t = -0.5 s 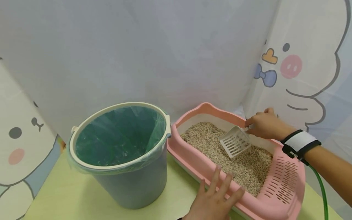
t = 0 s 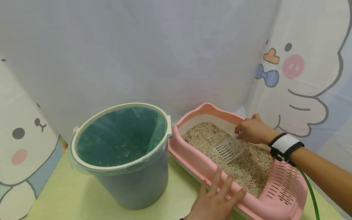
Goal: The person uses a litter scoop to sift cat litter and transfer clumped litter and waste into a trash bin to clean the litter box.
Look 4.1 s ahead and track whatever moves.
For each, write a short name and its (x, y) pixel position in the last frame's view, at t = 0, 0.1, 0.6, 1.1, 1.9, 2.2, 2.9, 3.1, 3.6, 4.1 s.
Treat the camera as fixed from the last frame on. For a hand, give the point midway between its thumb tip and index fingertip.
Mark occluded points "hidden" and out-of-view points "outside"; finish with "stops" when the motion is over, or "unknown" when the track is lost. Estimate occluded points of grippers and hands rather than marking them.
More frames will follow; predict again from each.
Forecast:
white slotted litter scoop: (228, 148) (228, 148) (222, 150) (212, 152) (210, 153) (212, 150) (212, 135) (211, 132) (209, 128) (205, 129)
right hand: (237, 138) (236, 138) (230, 140) (220, 143) (219, 147) (223, 146) (231, 135) (229, 134) (227, 130) (226, 129)

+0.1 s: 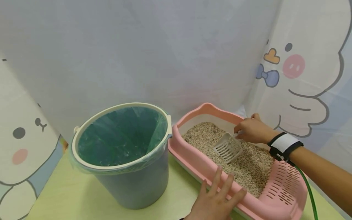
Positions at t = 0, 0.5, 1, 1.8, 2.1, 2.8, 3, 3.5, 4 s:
white slotted litter scoop: (228, 148) (223, 150) (213, 152) (210, 153) (212, 150) (213, 135) (211, 132) (210, 128) (206, 129)
right hand: (236, 138) (231, 140) (221, 143) (219, 147) (223, 146) (231, 135) (229, 134) (227, 130) (226, 129)

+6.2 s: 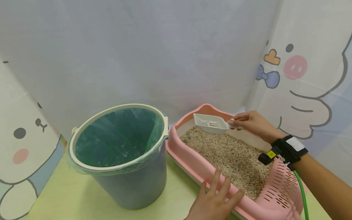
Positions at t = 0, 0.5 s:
white slotted litter scoop: (212, 123) (205, 112)
right hand: (232, 123) (226, 108)

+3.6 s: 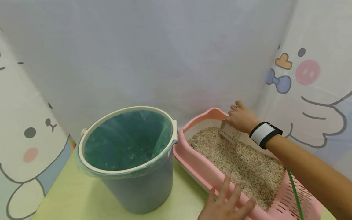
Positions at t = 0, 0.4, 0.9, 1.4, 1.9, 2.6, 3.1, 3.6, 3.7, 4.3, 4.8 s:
white slotted litter scoop: (230, 131) (224, 133) (219, 135) (215, 141) (208, 147) (203, 150) (208, 145) (217, 138) (217, 138) (217, 132) (221, 131)
right hand: (235, 121) (231, 123) (225, 126) (219, 130) (214, 136) (211, 143) (221, 138) (236, 138) (236, 139) (237, 135) (243, 131)

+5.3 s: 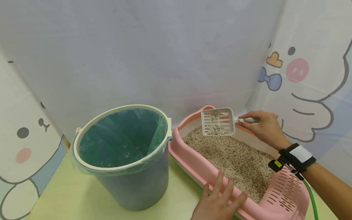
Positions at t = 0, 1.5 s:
white slotted litter scoop: (219, 122) (212, 109)
right hand: (242, 122) (231, 110)

